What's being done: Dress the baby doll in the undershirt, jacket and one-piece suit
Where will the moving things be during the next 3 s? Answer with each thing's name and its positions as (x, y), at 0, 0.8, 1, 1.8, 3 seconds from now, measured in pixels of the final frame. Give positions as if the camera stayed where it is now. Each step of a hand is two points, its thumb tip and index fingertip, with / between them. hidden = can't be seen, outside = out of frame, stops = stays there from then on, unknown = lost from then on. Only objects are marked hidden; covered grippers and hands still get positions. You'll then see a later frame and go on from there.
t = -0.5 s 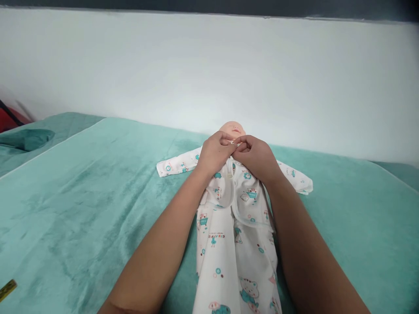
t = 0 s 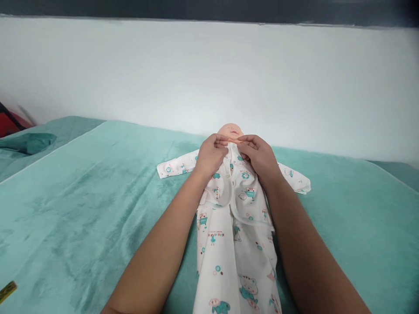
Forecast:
left hand: (226, 151)/(228, 141) (228, 163)/(229, 165) (227, 159)/(227, 162) (234, 162)/(232, 163) (231, 167)/(229, 159)
right hand: (238, 148)/(238, 141) (238, 169)/(239, 174) (241, 162)/(240, 164) (238, 167)/(235, 161) (230, 184)/(236, 175)

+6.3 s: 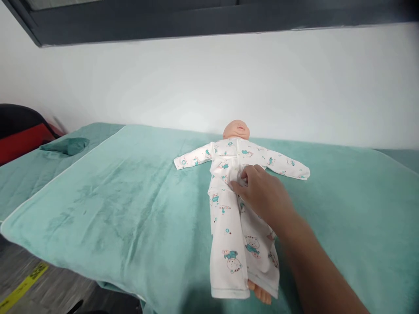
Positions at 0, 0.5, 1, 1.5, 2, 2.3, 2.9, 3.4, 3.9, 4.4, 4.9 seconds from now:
right hand: (235, 182)/(247, 187) (243, 167)/(244, 174) (240, 167)/(241, 172) (241, 166)/(242, 169) (241, 166)/(241, 173) (239, 173)/(239, 170) (236, 172)/(242, 171) (237, 175)/(240, 171) (235, 173)/(240, 169) (238, 169)/(240, 168) (237, 201)/(233, 193)

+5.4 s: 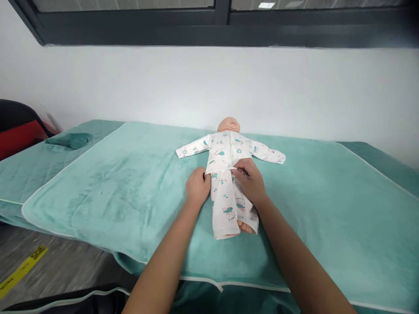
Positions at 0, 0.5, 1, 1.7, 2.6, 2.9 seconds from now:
left hand: (206, 174)/(207, 180) (201, 178)/(207, 173) (201, 181)/(205, 180) (200, 188)/(207, 186) (193, 175)/(197, 166) (190, 154)/(185, 144)
right hand: (234, 170)/(232, 171) (234, 173)/(235, 165) (246, 226)/(248, 216) (270, 250)/(271, 244) (236, 241)/(236, 246) (268, 166)/(274, 156)

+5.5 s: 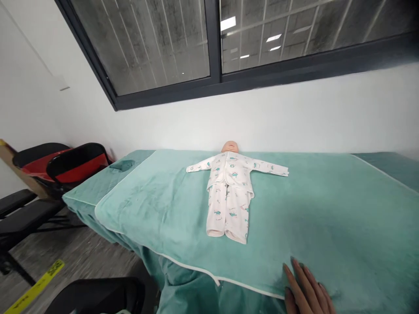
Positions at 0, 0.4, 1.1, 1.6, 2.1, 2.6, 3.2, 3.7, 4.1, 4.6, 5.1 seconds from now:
cream one-piece baby suit: hidden hidden (277, 194) (290, 190) (289, 185) stops

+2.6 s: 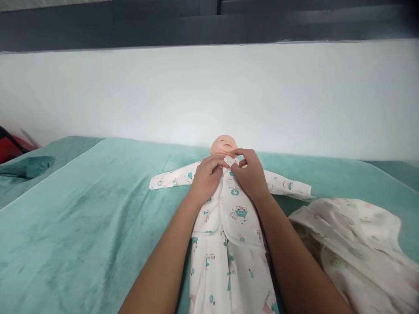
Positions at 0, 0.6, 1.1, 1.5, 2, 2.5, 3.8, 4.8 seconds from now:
left hand: (219, 169)/(229, 168) (224, 181)/(228, 181) (225, 182)/(228, 184) (228, 184)/(228, 184) (227, 183)/(226, 184) (226, 183)/(225, 183) (224, 184)/(226, 181) (233, 207)/(223, 205)
right hand: (235, 165)/(231, 160) (235, 181)/(235, 185) (235, 181)/(234, 184) (233, 180)/(232, 180) (233, 182)/(229, 181) (232, 183)/(228, 175) (230, 182)/(233, 190) (228, 192)/(226, 196)

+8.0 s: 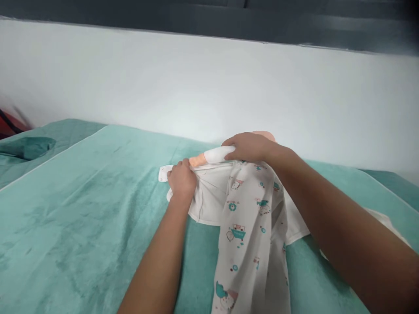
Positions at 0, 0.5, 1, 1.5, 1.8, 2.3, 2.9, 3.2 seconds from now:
baby doll: (254, 188) (238, 192) (245, 190) (237, 189) (235, 189) (230, 186) (219, 180) (220, 180)
white printed baby jacket: (213, 192) (206, 192) (237, 195) (269, 207) (271, 204) (268, 193) stops
left hand: (186, 170)/(190, 164) (189, 169)/(192, 160) (225, 171)/(231, 161) (267, 180)/(263, 180) (268, 180)/(265, 172) (259, 168)/(256, 165) (245, 158)/(240, 155) (248, 158)/(243, 155)
right hand: (227, 158)/(224, 156) (227, 153)/(219, 152) (262, 174)/(261, 166) (271, 176)/(267, 168) (277, 175)/(274, 167) (284, 171)/(282, 166) (289, 176)/(291, 168) (293, 176)/(296, 166)

